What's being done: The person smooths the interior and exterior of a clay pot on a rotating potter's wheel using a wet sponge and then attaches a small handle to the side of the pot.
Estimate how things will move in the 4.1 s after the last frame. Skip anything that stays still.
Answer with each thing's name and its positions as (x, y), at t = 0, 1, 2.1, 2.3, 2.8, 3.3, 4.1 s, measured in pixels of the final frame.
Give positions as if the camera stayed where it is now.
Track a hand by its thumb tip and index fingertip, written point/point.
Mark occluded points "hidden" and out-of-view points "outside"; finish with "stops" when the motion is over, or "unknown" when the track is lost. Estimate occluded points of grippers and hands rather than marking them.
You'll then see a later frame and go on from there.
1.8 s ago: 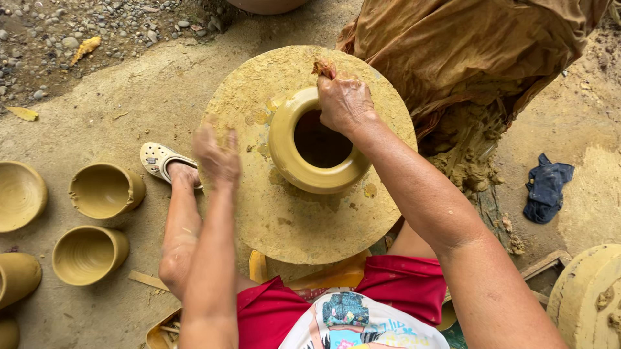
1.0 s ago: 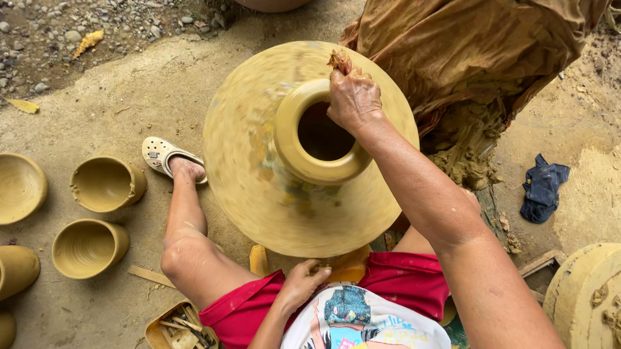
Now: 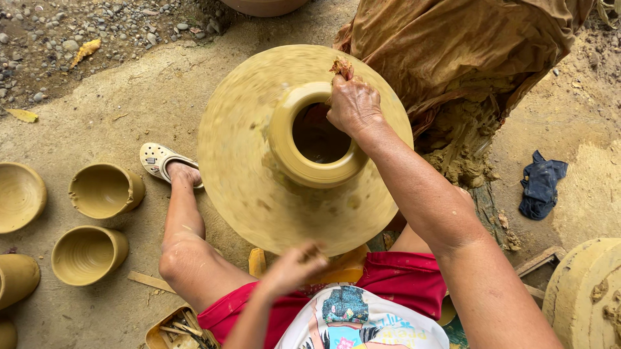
left hand: (327, 261)/(325, 246) (334, 267)/(331, 261) (259, 222)/(253, 227) (336, 268)/(336, 265) (324, 276)/(322, 269) (221, 181)/(198, 186) (337, 264)/(335, 257)

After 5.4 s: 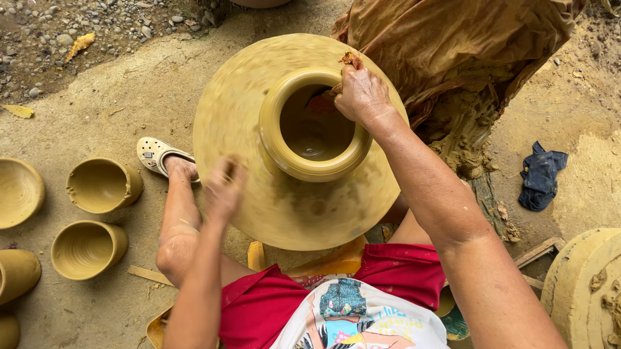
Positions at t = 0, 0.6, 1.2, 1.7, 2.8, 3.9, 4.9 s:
large wet clay pot: (315, 124) (315, 126) (312, 119) (313, 120) (314, 121) (313, 122) (313, 112)
wet orange-brown smoothing rag: (349, 64) (352, 65) (353, 62) (354, 60) (354, 60) (351, 61) (349, 47)
left hand: (243, 168)/(240, 166) (222, 194)/(190, 194) (326, 259)/(326, 254) (325, 258)/(321, 251) (248, 168)/(242, 155) (327, 260)/(320, 249) (231, 190)/(197, 188)
right hand: (349, 92)/(351, 84) (350, 95)/(352, 85) (350, 91)/(352, 82) (350, 90)/(353, 80) (352, 90)/(353, 81) (352, 89)/(352, 83) (347, 79)/(347, 69)

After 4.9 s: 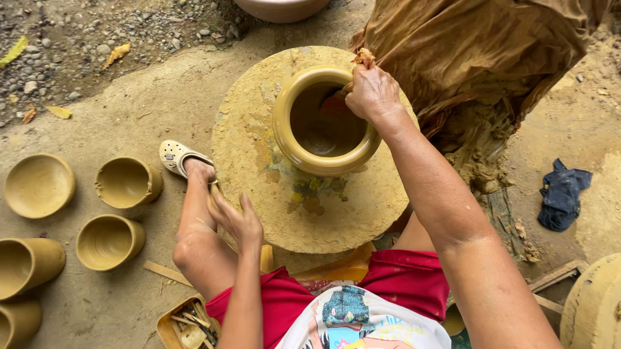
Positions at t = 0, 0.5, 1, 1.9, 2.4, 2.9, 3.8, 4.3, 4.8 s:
large wet clay pot: (326, 121) (325, 124) (330, 133) (327, 127) stops
wet orange-brown smoothing rag: (364, 61) (359, 62) (347, 66) (368, 69) stops
left hand: (244, 193)/(212, 188) (246, 120)/(289, 114) (258, 128)/(240, 116) (340, 265)/(338, 260) (340, 266)/(337, 256) (326, 249)/(322, 234) (212, 158)/(199, 157) (338, 263)/(335, 254) (336, 262)/(333, 253)

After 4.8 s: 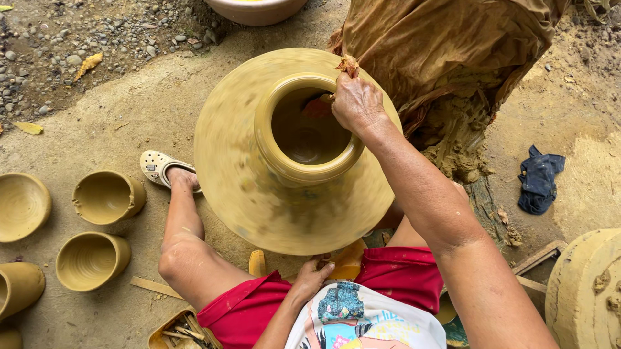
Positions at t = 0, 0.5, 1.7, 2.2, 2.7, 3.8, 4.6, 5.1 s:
left hand: (332, 264)/(328, 255) (330, 265)/(325, 256) (323, 270)/(324, 264) (227, 201)/(203, 204) (188, 175)/(202, 180) (205, 187)/(181, 181) (333, 263)/(329, 252) (334, 263)/(331, 254)

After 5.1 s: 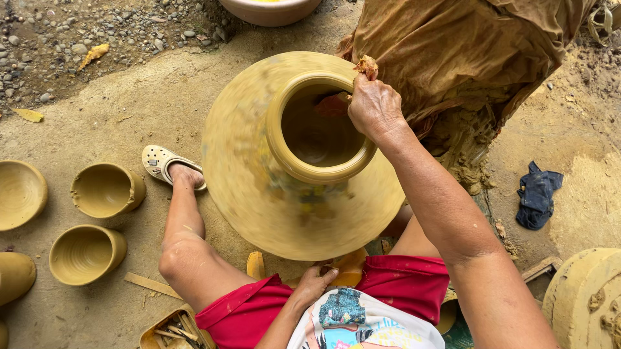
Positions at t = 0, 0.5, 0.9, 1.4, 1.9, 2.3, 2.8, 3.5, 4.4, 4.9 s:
left hand: (335, 269)/(333, 260) (336, 267)/(331, 257) (294, 220)/(297, 214) (237, 211)/(222, 219) (337, 269)/(334, 259) (295, 227)/(294, 213) (237, 214)/(210, 214) (241, 122)/(283, 113) (233, 171)/(201, 168) (335, 276)/(332, 265)
right hand: (365, 97)/(365, 91) (364, 97)/(364, 90) (366, 96)/(367, 91) (365, 93)/(366, 87) (363, 96)/(363, 90) (370, 96)/(371, 91) (368, 91)/(366, 87) (362, 90)/(361, 85) (353, 102)/(363, 87) (365, 103)/(371, 91)

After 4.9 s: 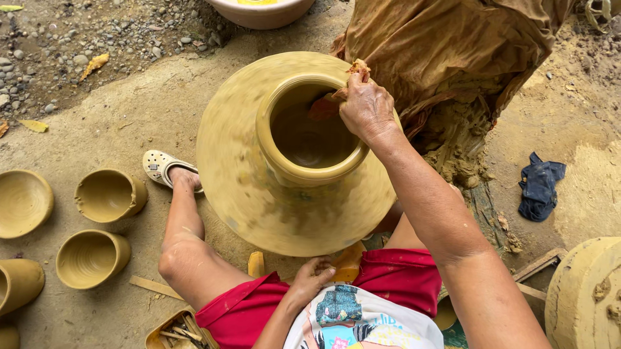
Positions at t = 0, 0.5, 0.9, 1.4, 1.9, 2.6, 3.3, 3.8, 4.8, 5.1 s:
wet orange-brown smoothing rag: (358, 73) (363, 73) (360, 72) (363, 71) (363, 69) (362, 69) (366, 61) (366, 67) stops
left hand: (334, 271)/(332, 261) (210, 160)/(186, 158) (332, 261)/(334, 264) (334, 262)/(333, 255) (334, 265)/(330, 257) (336, 276)/(330, 258) (269, 232)/(252, 232) (224, 191)/(203, 197) (333, 267)/(330, 258) (335, 268)/(332, 258)
right hand: (352, 99)/(358, 86) (358, 102)/(363, 89) (358, 97)/(359, 87) (361, 96)/(361, 90) (358, 92)/(362, 83) (356, 94)/(362, 80) (355, 82)/(364, 75) (363, 93)/(367, 77) (364, 92)/(368, 84) (360, 88)/(366, 84)

